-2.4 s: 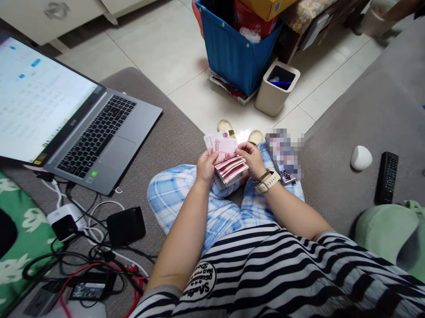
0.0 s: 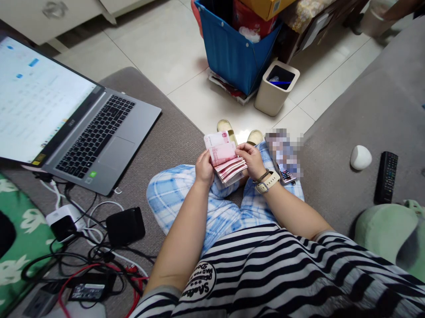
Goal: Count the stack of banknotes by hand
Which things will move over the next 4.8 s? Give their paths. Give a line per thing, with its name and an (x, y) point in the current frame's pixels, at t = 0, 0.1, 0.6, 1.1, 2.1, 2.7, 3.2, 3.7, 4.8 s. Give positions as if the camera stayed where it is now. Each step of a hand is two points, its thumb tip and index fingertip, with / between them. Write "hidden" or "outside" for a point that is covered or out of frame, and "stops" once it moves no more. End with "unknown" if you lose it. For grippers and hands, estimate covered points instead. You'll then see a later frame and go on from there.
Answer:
stack of pink banknotes: (226, 159) (226, 159) (225, 159) (227, 160) (219, 160) (224, 154) (238, 164) (240, 162) (203, 155)
left hand: (212, 149)/(215, 151) (212, 149)/(215, 150) (213, 147)/(216, 148) (219, 150)/(222, 150) (208, 146)/(219, 148) (200, 149)/(223, 150) (223, 168)/(220, 168) (237, 193)/(226, 203) (203, 157)/(197, 152)
right hand: (234, 150)/(237, 151) (234, 149)/(237, 152) (233, 151)/(236, 152) (233, 151)/(236, 147) (237, 150)/(231, 149) (228, 160)/(227, 152) (237, 157)/(237, 149) (240, 153)/(239, 146) (206, 157)/(203, 150)

